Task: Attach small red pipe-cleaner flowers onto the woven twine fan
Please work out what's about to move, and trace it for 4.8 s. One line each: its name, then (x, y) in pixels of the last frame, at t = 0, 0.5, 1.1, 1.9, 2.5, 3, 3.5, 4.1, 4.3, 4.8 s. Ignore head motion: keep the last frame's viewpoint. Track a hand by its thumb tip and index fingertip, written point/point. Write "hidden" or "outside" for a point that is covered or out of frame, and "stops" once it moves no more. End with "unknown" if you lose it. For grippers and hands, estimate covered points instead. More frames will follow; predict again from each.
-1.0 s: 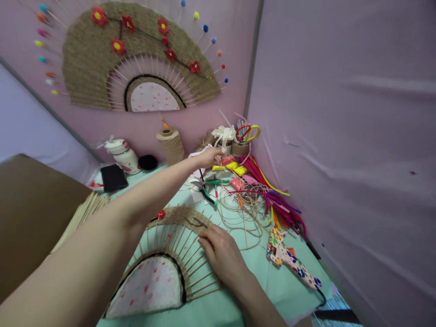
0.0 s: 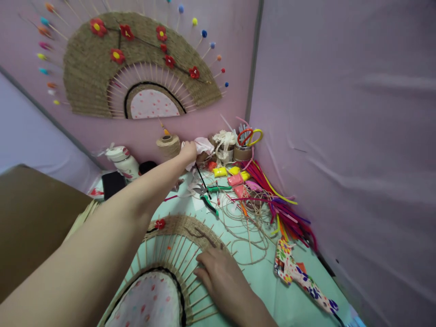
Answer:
red clay in clear packet: (212, 166) (209, 164) (206, 161) (164, 259) (153, 269) (167, 260) (161, 273) (160, 277) (161, 277) (159, 266)
left hand: (197, 151)/(196, 142) (213, 170)/(218, 165) (210, 161)/(208, 156) (175, 259)/(170, 238) (165, 266)/(163, 247) (168, 268)/(167, 271) (166, 282)/(167, 286) (164, 277)/(160, 286) (165, 278)/(159, 288) (167, 274)/(161, 287)
right hand: (197, 271)/(198, 268) (196, 274)/(198, 270) (199, 264)/(197, 263) (195, 253)/(198, 255) (167, 267)/(175, 265) (169, 274)/(179, 277) (163, 287)/(177, 280) (166, 278)/(172, 285) (166, 278)/(171, 292) (168, 278)/(170, 275)

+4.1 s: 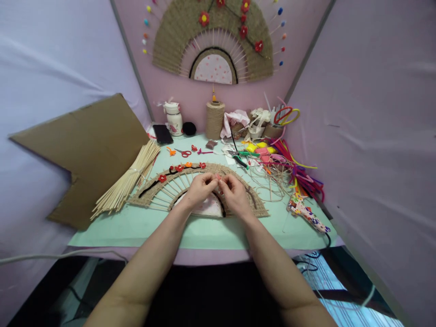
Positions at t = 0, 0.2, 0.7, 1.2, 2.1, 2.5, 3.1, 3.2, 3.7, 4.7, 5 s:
red clay in clear packet: (217, 178) (217, 179) (216, 174) (219, 179) (223, 171) (220, 177) (218, 177) (218, 178) (217, 183) (210, 172) (220, 160)
left hand: (217, 181)/(213, 187) (216, 184)/(211, 189) (217, 182)/(213, 188) (215, 186)/(213, 190) (224, 187)/(220, 167) (221, 181)/(225, 169) (219, 180)/(222, 170) (219, 181)/(223, 173) (216, 184)/(222, 182) (208, 176)/(211, 173) (218, 163)/(220, 163)
right hand: (220, 180)/(222, 187) (220, 181)/(222, 190) (220, 183)/(219, 184) (217, 185)/(219, 191) (231, 176)/(231, 178) (229, 178)/(229, 181) (226, 179)/(220, 177) (226, 180)/(219, 176) (222, 184)/(218, 182) (234, 175)/(234, 175) (237, 172)/(237, 169)

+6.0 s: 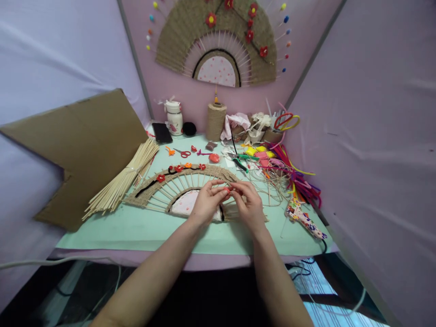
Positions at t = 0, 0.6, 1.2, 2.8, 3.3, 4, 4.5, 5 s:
small red clay piece: (230, 188) (229, 190) (251, 185) hidden hidden hidden hidden hidden
left hand: (230, 189)/(225, 183) (233, 194)/(228, 189) (229, 192)/(226, 192) (238, 187)/(242, 186) (210, 183)/(231, 180) (209, 186)/(242, 189) (211, 185)/(235, 183) (210, 188)/(238, 188)
right hand: (233, 191)/(230, 185) (232, 195)/(229, 190) (248, 191)/(249, 187) (232, 199)/(233, 196) (190, 258)/(200, 200) (184, 287)/(192, 211) (181, 293)/(188, 214) (186, 284)/(192, 213)

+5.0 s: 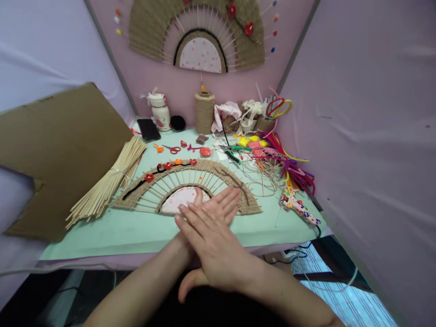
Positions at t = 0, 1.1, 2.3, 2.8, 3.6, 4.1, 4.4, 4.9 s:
left hand: (199, 184)/(229, 182) (200, 173)/(228, 176) (202, 168)/(228, 167) (200, 172)/(229, 173) (202, 171)/(228, 171) (197, 172)/(226, 172) (197, 171)/(225, 171) (190, 167)/(214, 160)
right hand: (176, 286)/(179, 212) (210, 228)/(211, 193) (209, 221)/(212, 179) (203, 237)/(204, 187) (208, 230)/(209, 187) (205, 240)/(203, 190) (204, 228)/(202, 185) (204, 192)/(194, 179)

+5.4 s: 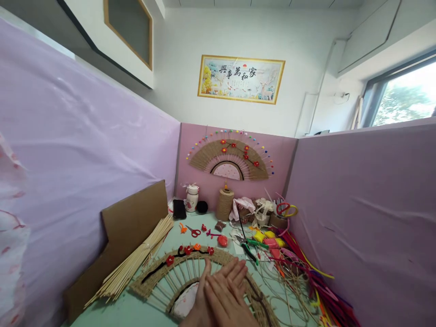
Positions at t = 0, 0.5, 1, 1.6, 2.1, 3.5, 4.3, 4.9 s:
small red clay piece: hidden hidden (242, 266) (250, 256) hidden hidden hidden hidden
left hand: (215, 258)/(235, 252) (224, 253)/(237, 259) (226, 247)/(243, 251) (224, 249)/(225, 252) (226, 259)/(225, 256) stops
right hand: (216, 306)/(205, 279) (249, 260)/(245, 249) (243, 263)/(241, 262) (252, 255)/(248, 255) (245, 261)/(243, 264) stops

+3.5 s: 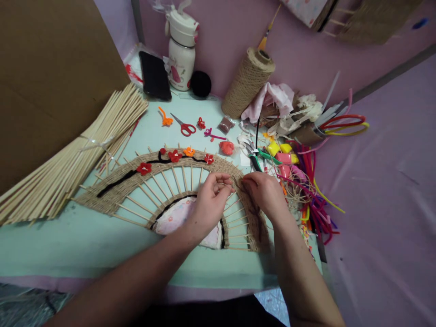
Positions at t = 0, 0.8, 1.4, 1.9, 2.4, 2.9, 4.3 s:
right hand: (247, 180)/(243, 182) (247, 179)/(241, 181) (248, 179)/(241, 180) (256, 185)/(248, 175) (255, 186)/(248, 176) (253, 187)/(245, 178) (266, 166)/(262, 160)

